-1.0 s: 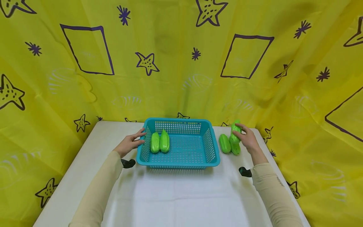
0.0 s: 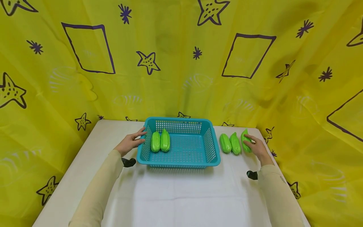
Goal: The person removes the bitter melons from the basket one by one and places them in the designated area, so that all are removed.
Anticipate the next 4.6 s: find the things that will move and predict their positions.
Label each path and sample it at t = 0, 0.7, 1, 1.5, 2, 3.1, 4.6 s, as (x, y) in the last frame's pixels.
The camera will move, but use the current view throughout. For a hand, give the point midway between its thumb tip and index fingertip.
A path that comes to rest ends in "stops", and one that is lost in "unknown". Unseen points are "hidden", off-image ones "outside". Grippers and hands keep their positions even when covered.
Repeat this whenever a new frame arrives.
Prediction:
right hand: (247, 138) (246, 141) (246, 141) (247, 140) (250, 137) (230, 112) (179, 125)

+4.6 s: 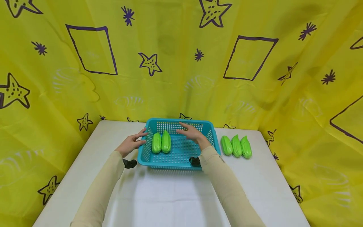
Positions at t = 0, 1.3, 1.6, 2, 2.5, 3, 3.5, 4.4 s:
green bitter melon: (166, 142) (166, 142) (166, 143) (167, 143) (173, 141) (174, 141) (177, 132) (200, 131)
right hand: (180, 127) (166, 136) (166, 138) (166, 140) (172, 140) (172, 138) (176, 128) (202, 127)

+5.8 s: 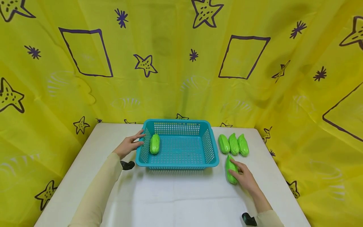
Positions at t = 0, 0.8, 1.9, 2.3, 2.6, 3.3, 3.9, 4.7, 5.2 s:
right hand: (233, 165) (233, 163) (241, 154) (242, 141) (239, 129) (212, 111) (188, 115) (177, 123) (168, 126)

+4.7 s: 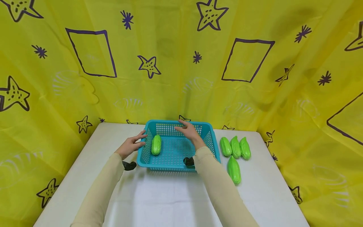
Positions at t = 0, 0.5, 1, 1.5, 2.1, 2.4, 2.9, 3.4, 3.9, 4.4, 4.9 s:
green bitter melon: (156, 145) (156, 145) (156, 145) (156, 145) (156, 145) (156, 145) (157, 146) (161, 145) (163, 145) (166, 138) (173, 134)
right hand: (179, 124) (170, 128) (165, 131) (160, 132) (157, 136) (155, 140) (156, 142) (160, 141) (160, 140) (164, 133) (171, 128)

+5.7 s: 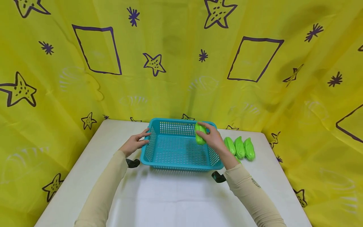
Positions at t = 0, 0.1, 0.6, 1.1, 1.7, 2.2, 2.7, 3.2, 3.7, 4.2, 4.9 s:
green bitter melon: (200, 134) (204, 134) (222, 140) (246, 154) (254, 167) (252, 172) (250, 172) stops
right hand: (200, 127) (203, 128) (223, 133) (247, 147) (254, 162) (252, 167) (249, 167) (249, 166) (249, 165) (253, 164) (251, 159)

